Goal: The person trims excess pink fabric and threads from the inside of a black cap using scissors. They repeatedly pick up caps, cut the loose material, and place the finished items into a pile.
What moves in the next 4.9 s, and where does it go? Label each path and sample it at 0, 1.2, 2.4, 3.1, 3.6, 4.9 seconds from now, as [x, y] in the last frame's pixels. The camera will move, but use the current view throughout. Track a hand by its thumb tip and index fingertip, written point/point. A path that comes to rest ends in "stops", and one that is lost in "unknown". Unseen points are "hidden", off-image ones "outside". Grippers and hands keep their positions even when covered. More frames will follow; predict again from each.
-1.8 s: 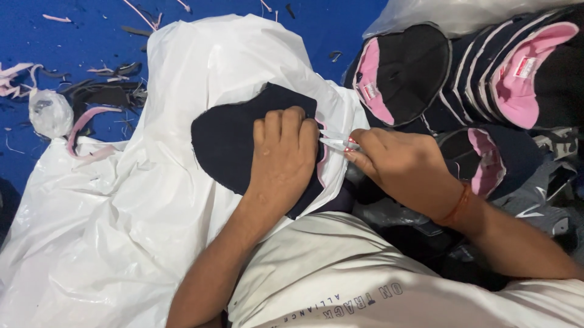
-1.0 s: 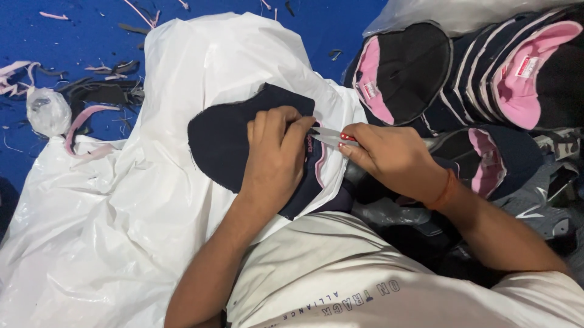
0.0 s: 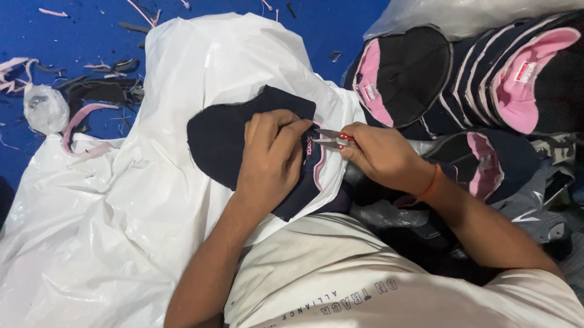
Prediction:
red-handled thread snips: [338, 138] [353, 132] [314, 153] [326, 154] [314, 149] [349, 140]
navy shoe upper with pink lining and laces: [254, 148] [250, 146] [251, 175] [268, 164] [276, 160] [287, 185]
left hand: [298, 141]/[308, 122] [298, 159]/[293, 138] [267, 155]/[277, 143] [269, 162]/[277, 149] [277, 159]/[284, 151] [222, 169]/[209, 151]
right hand: [341, 155]/[344, 138] [339, 143]/[340, 132] [310, 147]/[303, 140] [323, 172]/[328, 140] [321, 166]/[327, 141] [329, 150]/[329, 127]

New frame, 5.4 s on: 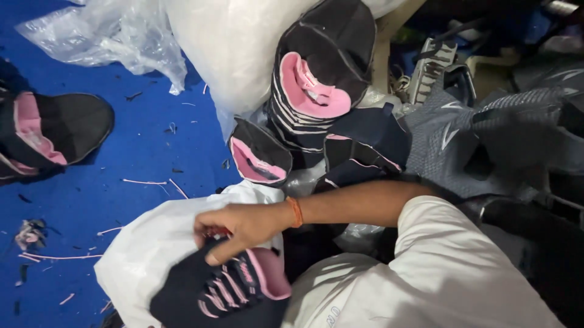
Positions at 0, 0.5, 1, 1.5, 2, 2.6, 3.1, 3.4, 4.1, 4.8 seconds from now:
red-handled thread snips: [217, 233] [205, 190] [243, 186] [250, 184] [254, 183] [258, 194] [244, 184] [212, 217] [194, 228] [196, 231]
navy shoe upper with pink lining and laces: [219, 290] [141, 266] [205, 225] [212, 226] [212, 227] [212, 236] [205, 247] [178, 287] [183, 278] [189, 280]
right hand: [217, 268]/[205, 248] [221, 235]/[189, 197] [241, 219]/[212, 198] [251, 224]/[216, 186] [257, 224]/[223, 186] [269, 235]/[233, 213] [229, 207]/[212, 189] [214, 252]/[196, 230] [180, 243]/[176, 227] [186, 241]/[180, 230]

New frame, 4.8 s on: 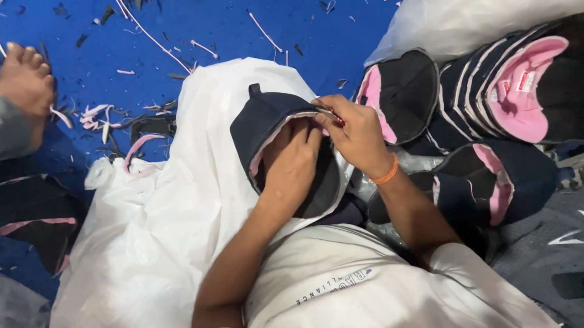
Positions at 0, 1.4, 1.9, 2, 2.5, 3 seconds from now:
red-handled thread snips: [330, 115] [331, 116] [376, 119] [371, 116] [361, 111] [357, 118]
navy shoe upper with pink lining and laces: [287, 148] [291, 148] [309, 152] [309, 154] [305, 148] [301, 150]
left hand: [310, 147]/[314, 126] [284, 171]/[285, 163] [278, 166]/[277, 151] [283, 162]/[282, 147] [282, 157]/[283, 146] [276, 155]/[246, 120]
right hand: [316, 115]/[317, 102] [314, 139]/[323, 98] [332, 142]/[355, 96] [332, 137]/[350, 98] [326, 134]/[338, 97] [323, 140]/[340, 98]

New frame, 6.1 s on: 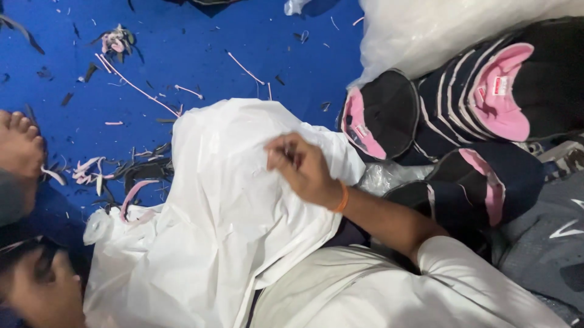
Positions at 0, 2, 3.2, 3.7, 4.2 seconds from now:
red-handled thread snips: [291, 153] [275, 82] [292, 132] [276, 125] [282, 119]
navy shoe upper with pink lining and laces: [32, 273] hidden [0, 273] stops
navy shoe upper with pink lining and laces: hidden [192, 107] [227, 153] [229, 152] [233, 152]
left hand: [53, 262]/[38, 261] [163, 134]/[146, 122] [235, 174]/[234, 156] [241, 173]/[227, 169] [226, 178]/[213, 171]
right hand: [269, 158]/[266, 153] [275, 84]/[279, 85] [269, 131]/[270, 124] [256, 134]/[254, 124] [261, 131]/[260, 127]

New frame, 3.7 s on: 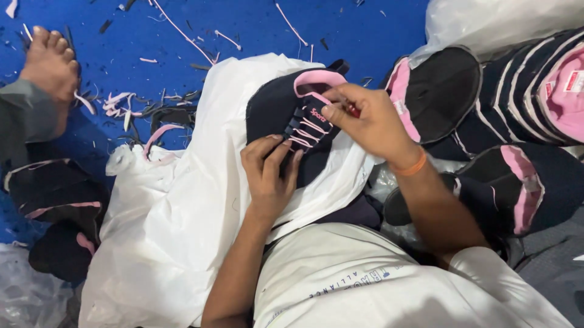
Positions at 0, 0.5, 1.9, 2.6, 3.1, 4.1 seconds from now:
red-handled thread snips: [348, 107] [356, 102] [353, 117] [352, 122] [382, 135] [319, 117]
navy shoe upper with pink lining and laces: [292, 126] [296, 126] [299, 133] [297, 137] [213, 122] [253, 130]
left hand: [297, 150]/[289, 143] [282, 152]/[273, 142] [266, 126]/[251, 108] [241, 123]/[240, 120] [235, 169]/[220, 161] [282, 161]/[277, 143]
right hand: [324, 113]/[323, 101] [332, 110]/[328, 105] [331, 119]/[333, 104] [331, 125]/[333, 110] [341, 133]/[346, 115] [290, 131]/[293, 96]

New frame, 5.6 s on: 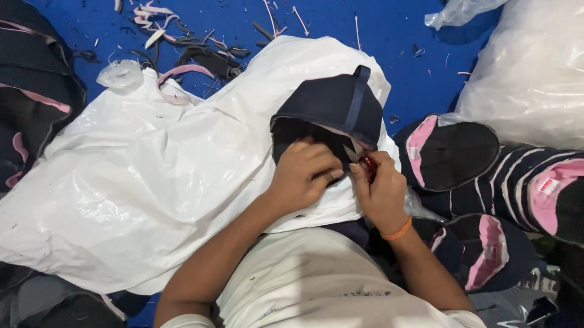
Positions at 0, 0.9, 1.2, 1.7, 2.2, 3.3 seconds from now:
red-handled thread snips: [361, 159] [348, 162] [353, 162] [391, 163] [387, 154] [405, 161]
navy shoe upper with pink lining and laces: [327, 126] [320, 130] [324, 132] [325, 131] [327, 130] [335, 143]
left hand: [337, 171]/[336, 167] [319, 152]/[315, 155] [233, 132]/[226, 131] [289, 153]/[277, 152] [293, 155]/[275, 162] [297, 151]/[270, 109]
right hand: [352, 165]/[370, 156] [339, 166]/[350, 157] [339, 168]/[355, 153] [367, 163]/[394, 146] [362, 154]/[377, 149] [395, 160]/[407, 148]

